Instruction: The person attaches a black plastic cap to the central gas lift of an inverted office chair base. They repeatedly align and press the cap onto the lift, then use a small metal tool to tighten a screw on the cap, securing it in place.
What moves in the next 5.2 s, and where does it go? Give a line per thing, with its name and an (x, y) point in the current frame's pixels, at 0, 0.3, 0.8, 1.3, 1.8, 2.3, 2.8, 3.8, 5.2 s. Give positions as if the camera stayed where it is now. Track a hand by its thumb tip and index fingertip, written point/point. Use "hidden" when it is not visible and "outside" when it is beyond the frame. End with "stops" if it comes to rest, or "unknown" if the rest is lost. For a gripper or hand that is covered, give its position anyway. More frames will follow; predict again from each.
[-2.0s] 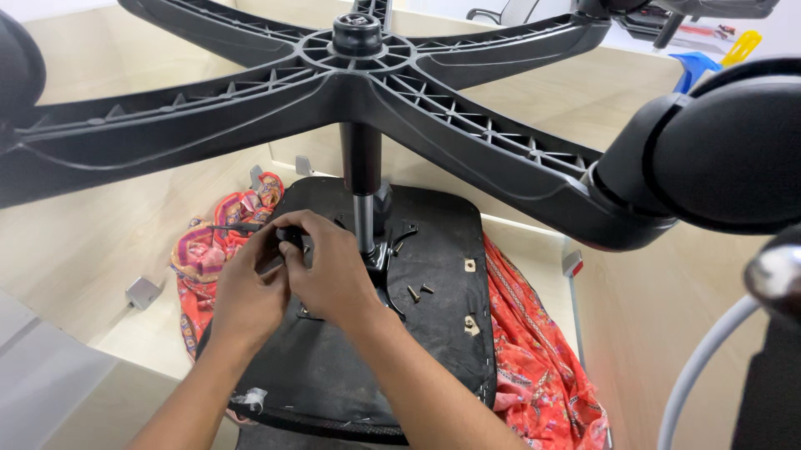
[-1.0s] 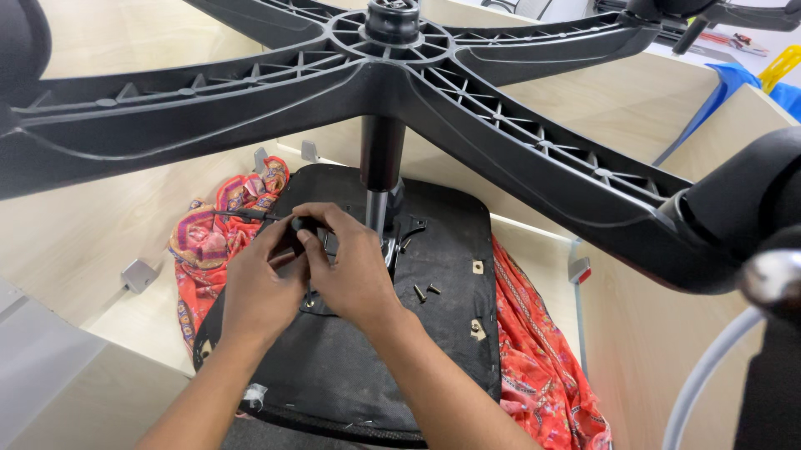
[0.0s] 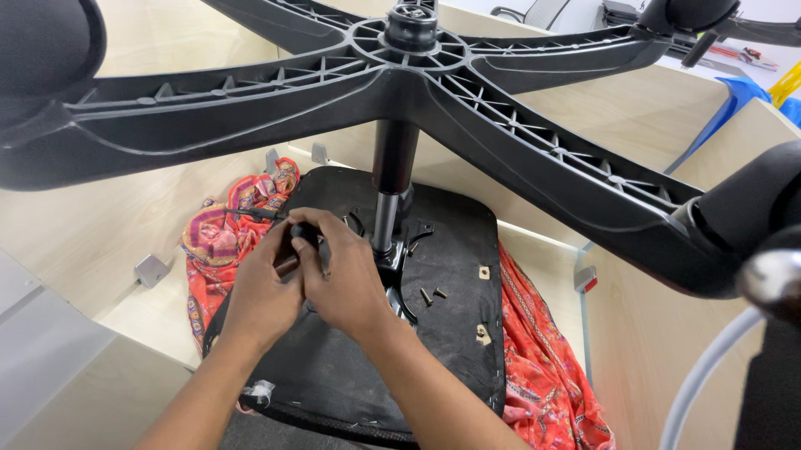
black-handled screwdriver: (304, 235) (300, 247) (308, 241) (308, 241) (311, 245) (313, 237) (311, 236) (308, 235) (331, 239)
left hand: (313, 250)/(304, 219) (299, 262)/(290, 245) (309, 254)/(295, 231) (310, 248)/(298, 219) (313, 253)/(302, 225) (319, 252)/(304, 224) (318, 252)/(305, 214) (309, 255)/(300, 221) (332, 260)/(314, 226)
right hand: (295, 237)/(292, 210) (285, 253)/(286, 230) (297, 248)/(296, 226) (296, 244)/(294, 221) (298, 250)/(300, 226) (308, 249)/(305, 219) (304, 245)/(302, 209) (304, 240)/(298, 212) (321, 244)/(323, 221)

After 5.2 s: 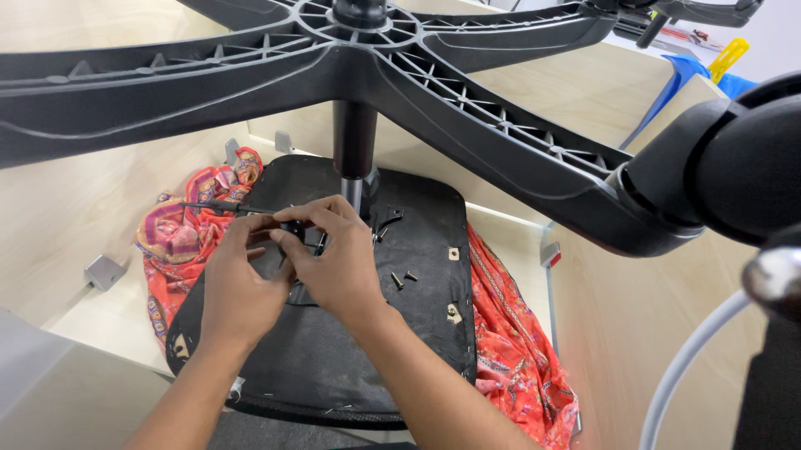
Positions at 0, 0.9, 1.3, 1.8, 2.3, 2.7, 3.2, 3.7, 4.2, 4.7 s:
black-handled screwdriver: (292, 231) (264, 232) (271, 225) (264, 222) (262, 219) (272, 214) (276, 226) (262, 230) (273, 227) (275, 222)
left hand: (294, 253)/(273, 219) (275, 255)/(254, 216) (275, 253)/(258, 215) (267, 249)/(249, 217) (269, 241)/(254, 209) (277, 244)/(264, 207) (281, 246)/(269, 220) (270, 249)/(252, 224) (275, 247)/(249, 222) (280, 243)/(263, 208)
right hand: (280, 237)/(281, 213) (255, 241)/(253, 208) (271, 236)/(264, 205) (263, 231)/(256, 200) (263, 227)/(253, 197) (269, 221)/(266, 192) (279, 229)/(265, 201) (262, 234)/(250, 204) (263, 248)/(263, 212) (277, 229)/(267, 199)

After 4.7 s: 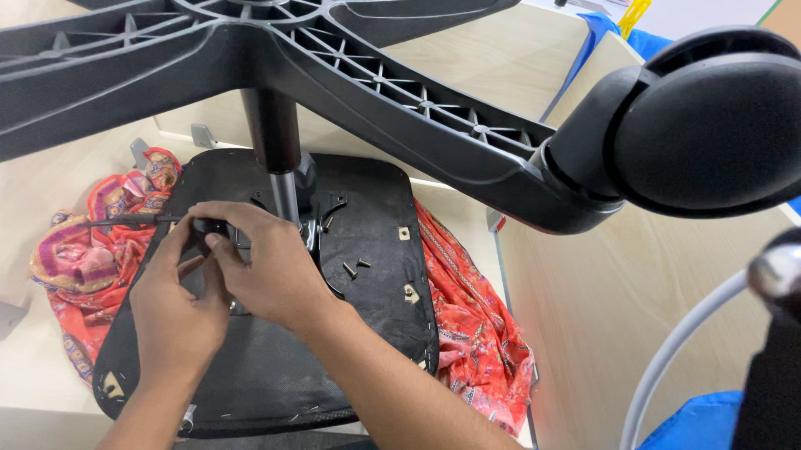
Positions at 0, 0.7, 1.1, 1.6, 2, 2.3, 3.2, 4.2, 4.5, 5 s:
black-handled screwdriver: (209, 230) (215, 248) (196, 249) (201, 249) (201, 254) (201, 242) (193, 253) (201, 251) (201, 256) (209, 248)
left hand: (220, 252)/(194, 215) (224, 268)/(200, 239) (203, 266)/(189, 237) (212, 276)/(188, 256) (209, 275)/(192, 249) (211, 266)/(199, 237) (209, 261)/(201, 227) (216, 264)/(202, 232) (213, 273)/(188, 250) (222, 261)/(194, 239)
right hand: (210, 239)/(194, 206) (197, 259)/(192, 231) (174, 264)/(169, 228) (186, 266)/(184, 235) (176, 269)/(170, 239) (195, 252)/(179, 229) (181, 266)/(171, 233) (200, 268)/(178, 230) (184, 276)/(180, 239) (199, 264)/(188, 234)

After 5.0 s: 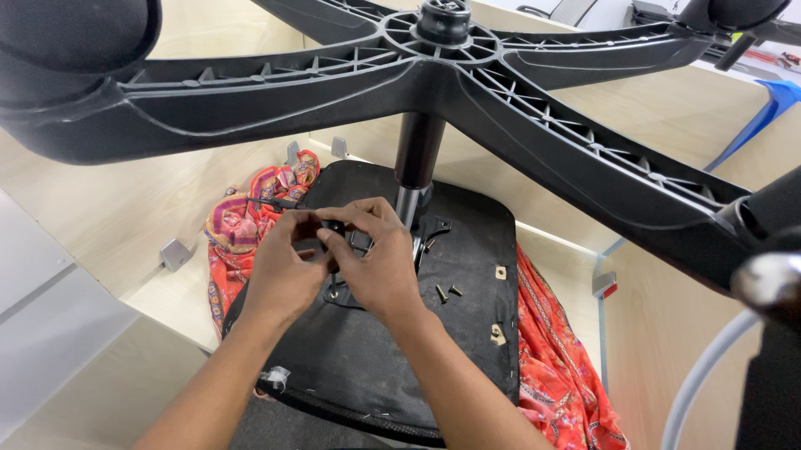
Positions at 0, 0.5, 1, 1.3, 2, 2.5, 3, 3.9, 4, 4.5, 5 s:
black-handled screwdriver: (333, 230) (330, 224) (319, 231) (317, 247) (329, 241) (332, 239) (339, 227) (328, 233) (328, 235) (327, 244) (332, 242)
left hand: (338, 243)/(319, 221) (341, 247)/(333, 214) (325, 252)/(324, 220) (316, 257)/(313, 235) (322, 257)/(315, 233) (336, 258)/(314, 233) (339, 243)/(327, 220) (333, 258)/(329, 224) stops
right hand: (327, 240)/(324, 214) (325, 230)/(318, 199) (314, 240)/(313, 203) (302, 256)/(304, 228) (318, 249)/(324, 218) (322, 245)/(322, 221) (331, 237)/(326, 209) (328, 244)/(326, 212) (322, 243)/(323, 218) (311, 250)/(315, 222) (323, 252)/(324, 226)

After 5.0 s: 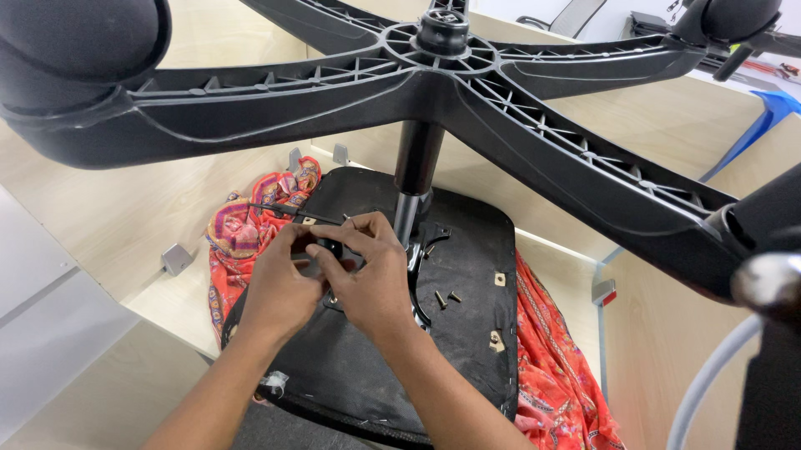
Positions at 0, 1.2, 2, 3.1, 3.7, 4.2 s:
right hand: (319, 258)/(320, 231) (309, 257)/(311, 235) (318, 251)/(319, 219) (324, 241)/(321, 210) (310, 246)/(315, 215) (310, 251)/(310, 225)

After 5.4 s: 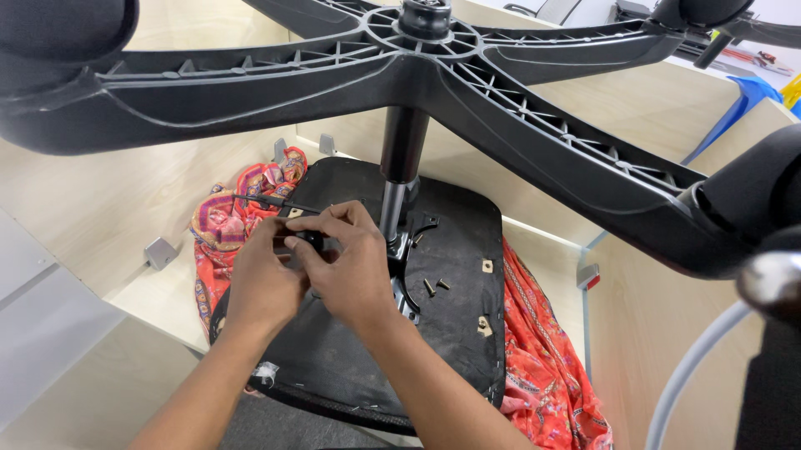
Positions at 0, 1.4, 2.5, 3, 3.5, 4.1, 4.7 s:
black-handled screwdriver: (309, 240) (324, 222) (316, 230) (315, 231) (319, 232) (324, 219) (318, 222)
left hand: (310, 251)/(295, 229) (327, 237)/(314, 210) (317, 244)/(309, 220) (312, 251)/(298, 229) (319, 245)/(305, 222) (321, 237)/(315, 210) (318, 243)/(303, 217)
right hand: (298, 248)/(298, 222) (319, 232)/(314, 200) (304, 237)/(305, 210) (301, 239)/(307, 212) (310, 237)/(311, 214) (322, 229)/(318, 198) (307, 229)/(314, 204)

